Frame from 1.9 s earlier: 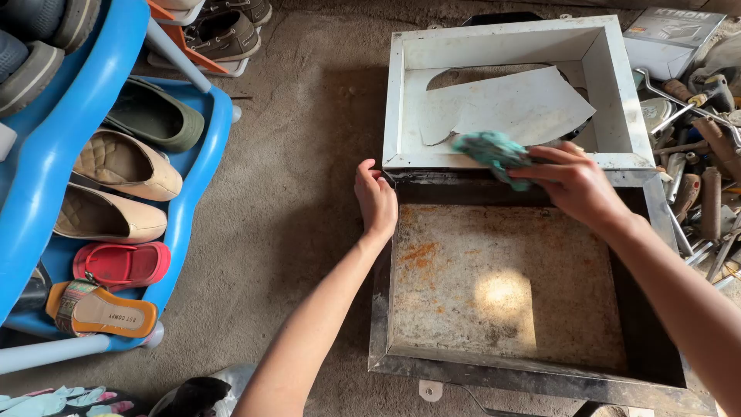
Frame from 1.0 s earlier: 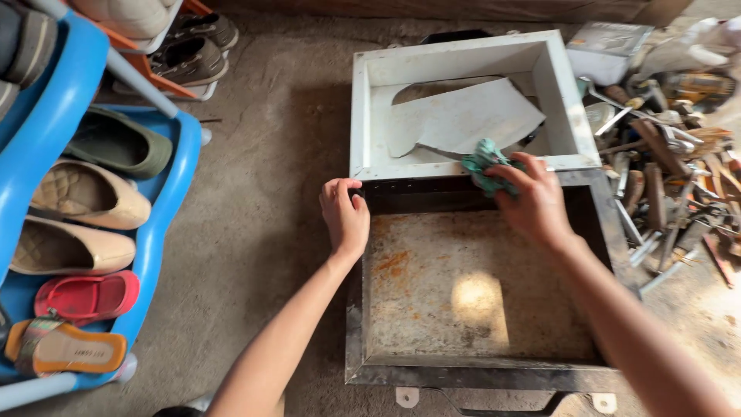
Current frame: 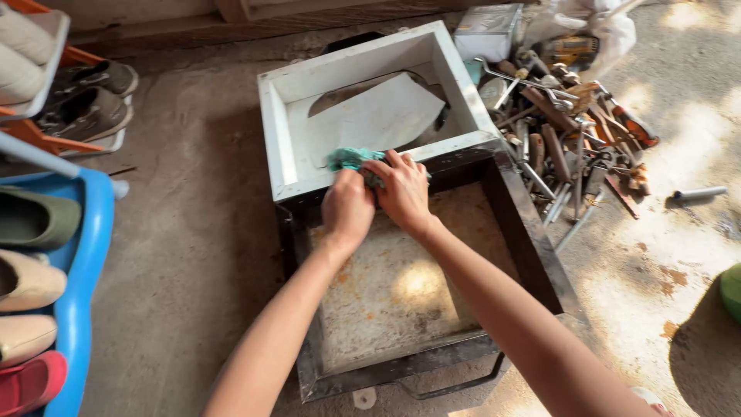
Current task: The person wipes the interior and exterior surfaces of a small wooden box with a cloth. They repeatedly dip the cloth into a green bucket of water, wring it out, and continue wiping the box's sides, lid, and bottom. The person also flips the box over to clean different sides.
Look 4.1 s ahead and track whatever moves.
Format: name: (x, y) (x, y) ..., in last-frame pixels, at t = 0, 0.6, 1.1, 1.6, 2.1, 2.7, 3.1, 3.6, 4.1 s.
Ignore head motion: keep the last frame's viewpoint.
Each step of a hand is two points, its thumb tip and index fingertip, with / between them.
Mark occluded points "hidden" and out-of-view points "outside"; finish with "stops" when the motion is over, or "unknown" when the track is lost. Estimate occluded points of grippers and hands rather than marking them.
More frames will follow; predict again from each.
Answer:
teal patterned cloth: (359, 162) (494, 179) (485, 157) (517, 188) (555, 300) (547, 296) (469, 323) (472, 340) (295, 382)
left hand: (364, 186)/(364, 181) (425, 180)/(430, 159) (419, 169)/(421, 167) (427, 194)/(441, 165) (428, 314)/(425, 299) (436, 411)/(429, 399) (400, 412)/(399, 400) (336, 377)/(332, 362) (267, 330)/(258, 312)
right hand: (382, 186)/(368, 166) (522, 200)/(509, 182) (503, 171)/(490, 150) (537, 197)/(520, 183) (582, 307)/(560, 294) (573, 313)/(558, 294) (496, 344)/(479, 332) (490, 366)/(479, 347) (319, 395)/(285, 389)

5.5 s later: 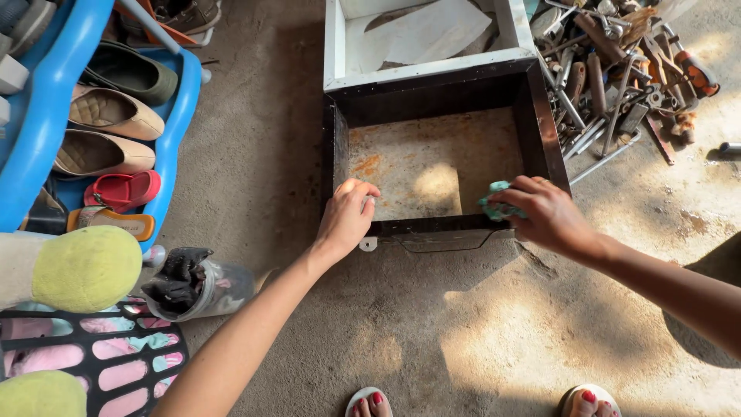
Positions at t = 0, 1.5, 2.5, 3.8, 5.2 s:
teal patterned cloth: (499, 202) (382, 147) (378, 180) (449, 155) (414, 210)
left hand: (370, 199)/(374, 193) (342, 183)/(338, 161) (332, 182)/(327, 161) (337, 183)/(330, 163) (363, 219)/(369, 209)
right hand: (501, 212)/(487, 198) (395, 146)/(371, 131) (376, 174)/(365, 176) (446, 155)/(450, 159) (408, 213)/(394, 210)

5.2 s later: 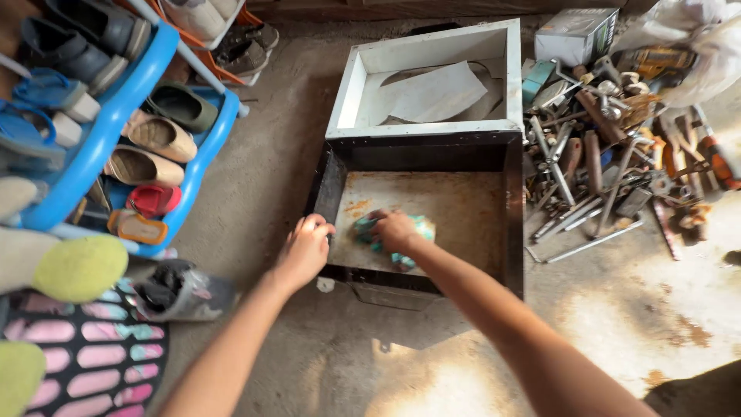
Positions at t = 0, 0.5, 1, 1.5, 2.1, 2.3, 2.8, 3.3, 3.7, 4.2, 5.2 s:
teal patterned cloth: (394, 236) (426, 220) (336, 210) (343, 210) (326, 197) (330, 220) (341, 232) (332, 242) (377, 199) (365, 197) (383, 220)
left hand: (322, 241)/(330, 233) (309, 212)/(312, 193) (309, 204)/(308, 180) (307, 206)/(308, 180) (308, 203)/(309, 179) (308, 202)/(309, 179) (299, 200)/(304, 180) (295, 214)/(300, 200) (307, 219)/(312, 209) (327, 214)/(333, 206) (326, 202)/(332, 193)
right hand: (387, 238)/(375, 233) (431, 225)/(428, 221) (339, 179)/(343, 162) (347, 176)/(350, 172) (333, 178)/(328, 166) (336, 207)/(329, 193) (344, 225)/(339, 218) (325, 237)/(317, 229) (377, 196)/(378, 186) (362, 200)/(360, 187) (359, 239)/(345, 231)

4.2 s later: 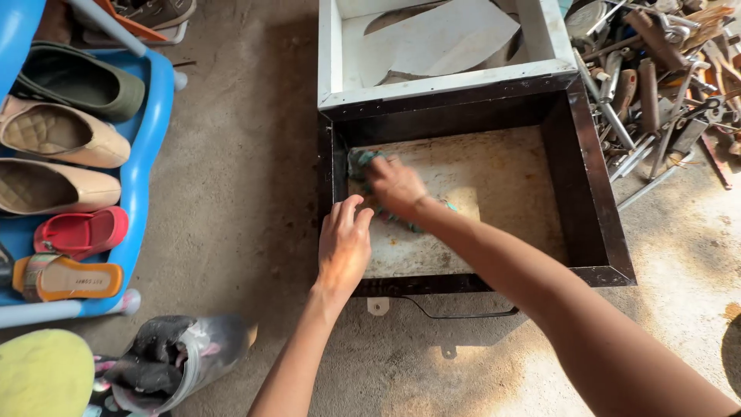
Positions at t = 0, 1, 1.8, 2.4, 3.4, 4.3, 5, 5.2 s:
teal patterned cloth: (388, 189) (418, 214) (463, 167) (512, 211) (520, 198) (496, 233) (467, 245) (466, 237)
left hand: (362, 223)/(369, 211) (355, 207)/(362, 193) (454, 179)/(430, 154) (518, 206)/(521, 182) (532, 165)/(535, 127) (506, 241)/(558, 241) (515, 246)/(546, 250) (507, 231)/(516, 229)
right hand: (381, 193)/(374, 177) (390, 242)/(369, 235) (505, 156)/(499, 111) (574, 184)/(610, 138) (579, 174)/(607, 141) (576, 171)/(610, 138) (574, 166)/(602, 139) (578, 167)/(604, 142)

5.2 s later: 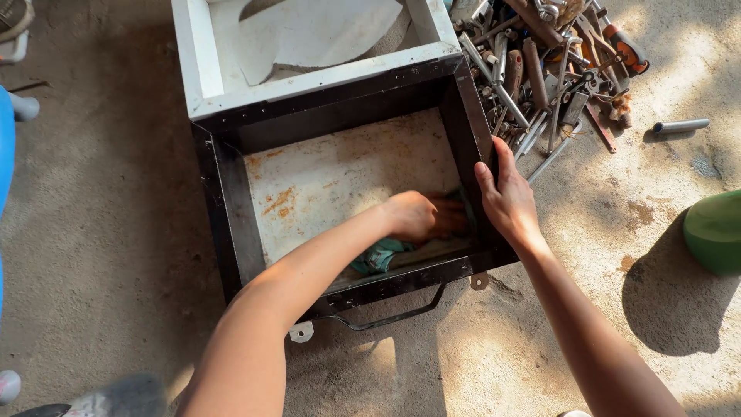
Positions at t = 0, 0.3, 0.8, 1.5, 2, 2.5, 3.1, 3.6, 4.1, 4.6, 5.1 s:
teal patterned cloth: (394, 246) (396, 222) (409, 214) (405, 216) (354, 218) (363, 219) (406, 214) (384, 194) (323, 215) (414, 170) (340, 189)
left hand: (430, 233)/(439, 229) (439, 174)/(449, 142) (431, 158)/(436, 128) (412, 179)/(410, 167) (337, 193)/(327, 166) (349, 225)/(346, 221) (359, 181)/(360, 170) (292, 211)/(287, 193) (252, 224)/(243, 193) (250, 225)/(232, 192) (246, 228)/(228, 195)
right hand: (477, 164)/(496, 136) (477, 162)/(488, 138) (474, 169)/(491, 143) (478, 169)/(496, 147) (484, 173)/(499, 155) (447, 204)/(439, 192) (405, 182)/(412, 151) (379, 199)/(379, 161) (292, 222)/(278, 191) (401, 177)/(404, 161) (276, 196)/(270, 185)

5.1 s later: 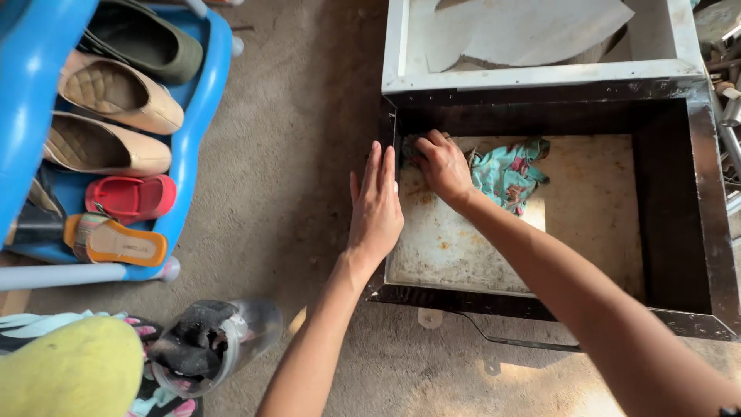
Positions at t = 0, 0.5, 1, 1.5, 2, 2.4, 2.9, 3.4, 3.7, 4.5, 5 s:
teal patterned cloth: (492, 171) (480, 178) (467, 206) (505, 219) (565, 195) (511, 196) (514, 213) (558, 216) (489, 205) (529, 182) outside
left hand: (393, 185)/(388, 149) (397, 192)/(393, 154) (398, 205)/(422, 181) (397, 210)/(422, 197) (393, 204)/(424, 189) (401, 200)/(416, 181) (428, 216)/(430, 207) (385, 198)/(390, 165) (372, 209)/(363, 159) (437, 206)/(449, 172) outside
right hand: (418, 161)/(417, 148) (427, 190)/(418, 183) (420, 264)/(406, 263) (439, 269)/(435, 265) (540, 222)/(527, 209) (453, 158)/(450, 150) (454, 191)/(440, 182) (522, 190)/(510, 176) (420, 186)/(419, 169) (555, 129)/(531, 130) outside

